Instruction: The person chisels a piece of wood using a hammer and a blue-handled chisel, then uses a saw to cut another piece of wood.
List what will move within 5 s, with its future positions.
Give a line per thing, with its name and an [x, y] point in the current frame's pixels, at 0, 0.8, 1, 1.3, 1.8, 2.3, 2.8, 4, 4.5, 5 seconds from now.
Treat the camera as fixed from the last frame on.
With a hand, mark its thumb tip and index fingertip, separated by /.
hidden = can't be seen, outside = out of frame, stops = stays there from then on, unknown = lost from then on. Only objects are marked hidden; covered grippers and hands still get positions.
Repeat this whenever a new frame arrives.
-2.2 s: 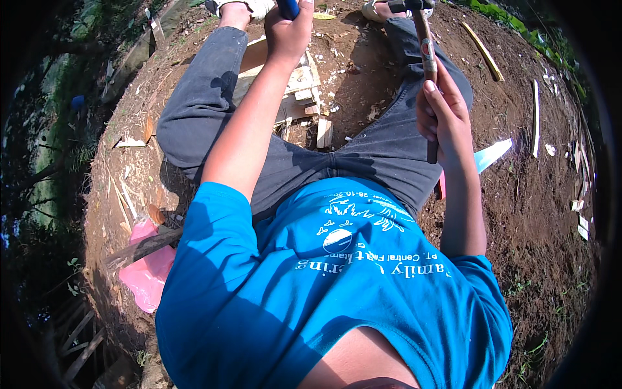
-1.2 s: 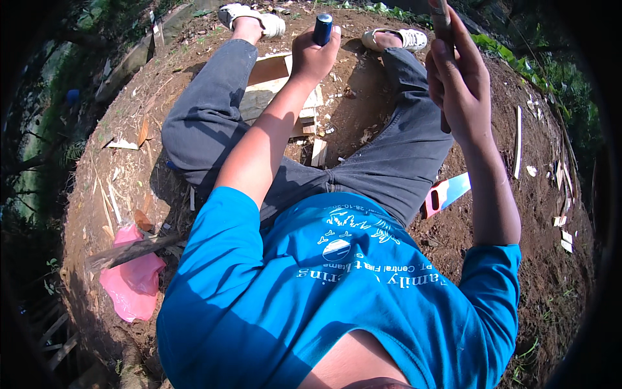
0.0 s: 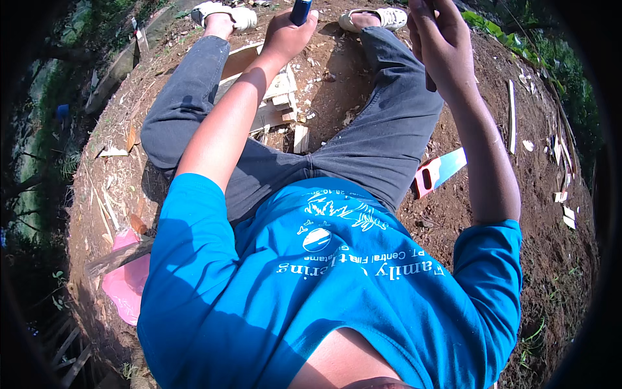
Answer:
wooden-handled hammer: [424, 24] [417, 25] [434, 34] [419, 39] [434, 46] [429, 75] [399, 73] [386, 69] [337, 6] [312, 19]
blue-handled chisel: [300, 15] [308, 13] [307, 16] [307, 18] [311, 22] [349, 54] [259, 21] [261, 25] [270, 28] [273, 28]
left hand: [316, 16]/[308, 28] [318, 19]/[306, 30] [320, 18]/[310, 28] [320, 18]/[311, 25] [325, 21]/[317, 26] [351, 62]/[339, 59] [275, 9]/[272, 20] [280, 19]/[276, 33] [291, 25]/[282, 39] [292, 25]/[282, 38]
right hand: [401, 19]/outside [402, 11]/outside [407, 15]/outside [400, 30]/[391, 5] [425, 36]/[417, 21] [424, 79]/[422, 61] [396, 81]/[394, 61] [380, 76]/[380, 49] [345, 28]/outside [335, 38]/[322, 9]

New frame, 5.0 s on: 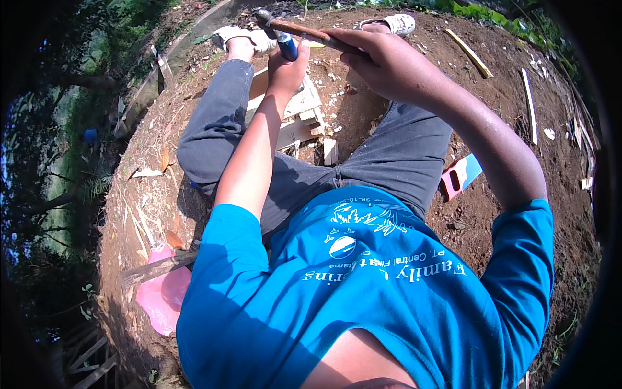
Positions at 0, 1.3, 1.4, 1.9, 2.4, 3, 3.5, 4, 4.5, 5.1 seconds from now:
wooden-handled hammer: [321, 38] [382, 67] [381, 68] [386, 77] [429, 77] hidden hidden [462, 150] stops
blue-handled chisel: [289, 50] [265, 57] [262, 57] [271, 55] [273, 56] [308, 143] [304, 120] [148, 186] [190, 189] [195, 188]
left hand: [305, 45]/[298, 58] [272, 38]/[276, 53] [267, 37]/[272, 51] [279, 33]/[280, 50] [274, 31]/[278, 49] [325, 141]/[319, 136] [245, 108]/[277, 89] [121, 174]/[128, 169] [195, 191]/[180, 188] [228, 212]/[213, 216]
right hand: [343, 52]/[327, 28] [377, 87]/[370, 65] [377, 88]/[369, 66] [382, 97]/[374, 80] [425, 89]/[419, 72] [441, 128]/[442, 125] [386, 133]/[380, 116] [461, 147]/[464, 143] [442, 176]/[454, 175] [448, 193]/[454, 195]

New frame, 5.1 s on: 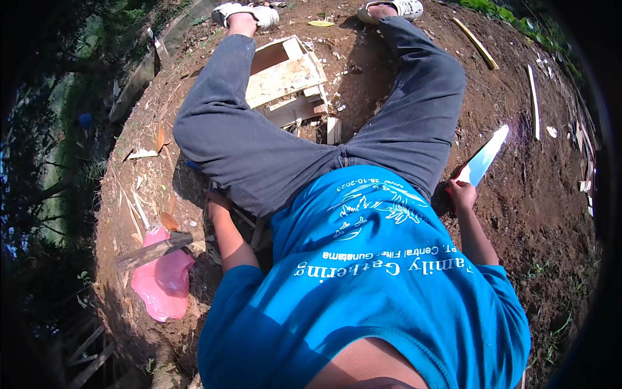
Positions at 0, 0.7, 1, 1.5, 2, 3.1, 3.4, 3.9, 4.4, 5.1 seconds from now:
red-handled hand saw: [479, 164] [527, 72] [509, 68] [386, 38] [291, 30] [302, 48] [301, 43] [331, 66] [298, 44] [321, 56]
wooden box frame: [286, 82] [292, 82] [282, 82] [275, 79] [255, 76] stops
left hand: [226, 190]/[210, 193] [270, 95]/[255, 61] [270, 106]/[257, 65] [278, 93]/[267, 63] [264, 74]/[240, 57] [251, 43]/[248, 57] [252, 48]/[251, 60] [253, 42]/[251, 58] [251, 40]/[249, 56] [249, 37]/[249, 53]
right hand: [451, 182]/[457, 185] [514, 82]/[502, 72] [498, 88]/[481, 79] [416, 81]/[408, 92] [325, 66]/[335, 79] [340, 88]/[352, 98] [337, 76]/[347, 86] [376, 109]/[380, 119] [334, 76]/[341, 89] [360, 88]/[366, 100]

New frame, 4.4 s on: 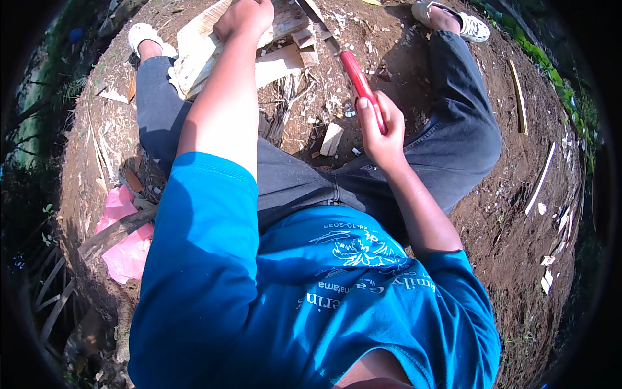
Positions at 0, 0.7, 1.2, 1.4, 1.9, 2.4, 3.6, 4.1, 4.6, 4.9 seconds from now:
red-handled hand saw: [330, 41] [355, 66] [328, 18] [364, 68] [330, 20] [345, 59] [310, 16] [367, 85] [317, 25] [365, 87]
wooden box frame: [260, 45] [259, 45] [255, 42] [253, 41] [255, 39] [249, 50] [248, 49] [248, 50] [246, 49] [248, 42]
right hand: [359, 98]/[361, 114] [386, 127]/[385, 139] [352, 59]/[359, 77] [399, 131]/[396, 143] [352, 63]/[358, 82] [377, 110]/[383, 127] [331, 49]/[336, 68] [401, 153]/[400, 161] [336, 74]/[347, 88] [392, 160]/[397, 171]

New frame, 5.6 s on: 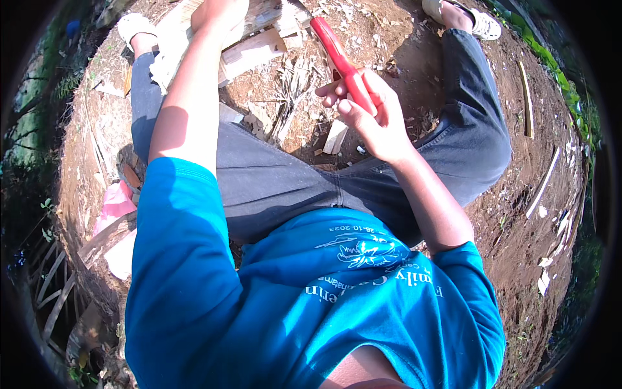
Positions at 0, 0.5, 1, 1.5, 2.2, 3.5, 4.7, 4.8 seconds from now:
red-handled hand saw: [316, 21] [315, 11] [336, 0] [322, 8] [340, 43] [364, 71] [370, 82] [337, 26]
wooden box frame: [238, 35] [239, 26] [265, 49] [256, 49] [263, 46] [252, 49] [259, 50] [262, 50]
left hand: outside/[235, 9] [227, 26]/outside [239, 20]/[241, 7] [251, 20]/[241, 10] outside/[240, 14] [231, 15]/[223, 11] [240, 12]/[235, 7] [239, 11]/[232, 6]
right hand: [340, 98]/[338, 90] [343, 80]/[356, 92] [354, 79]/[365, 94] [329, 84]/[346, 85] [347, 122]/[362, 135] [382, 156]/[390, 159] [381, 161]/[393, 166] [354, 109]/[369, 119]

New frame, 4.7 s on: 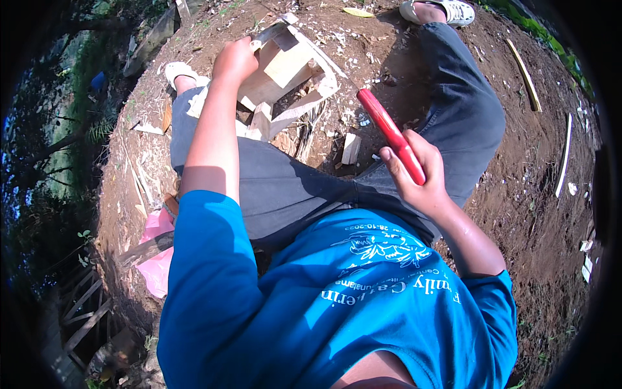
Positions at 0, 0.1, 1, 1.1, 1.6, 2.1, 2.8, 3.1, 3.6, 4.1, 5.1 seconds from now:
red-handled hand saw: [350, 83] [316, 47] [301, 36] [296, 31] [304, 32] [304, 38] [285, 28] [305, 38] [297, 44] [341, 79] [320, 41]
wooden box frame: [275, 83] [278, 83] [277, 76] [274, 81] [273, 90] [270, 99] [270, 108] [280, 94] [292, 90] stops
left hand: [254, 52]/[250, 49] [253, 51]/[248, 48] [256, 52]/[253, 47] [261, 52]/[257, 46] [271, 54]/[254, 48] [275, 61]/[249, 60] [260, 38]/[262, 50] [265, 37]/[260, 47] [277, 38]/[275, 40] [272, 34]/[267, 44] [282, 34]/[274, 42]
right hand: [374, 144]/[388, 149] [342, 106]/[359, 114] [317, 86]/[339, 92] [308, 77]/[330, 83] [313, 69]/[328, 80] [317, 83]/[332, 91] [274, 61]/[291, 55] [312, 75]/[331, 87] [278, 22]/[295, 35] [365, 136]/[380, 151] [321, 74]/[340, 84]

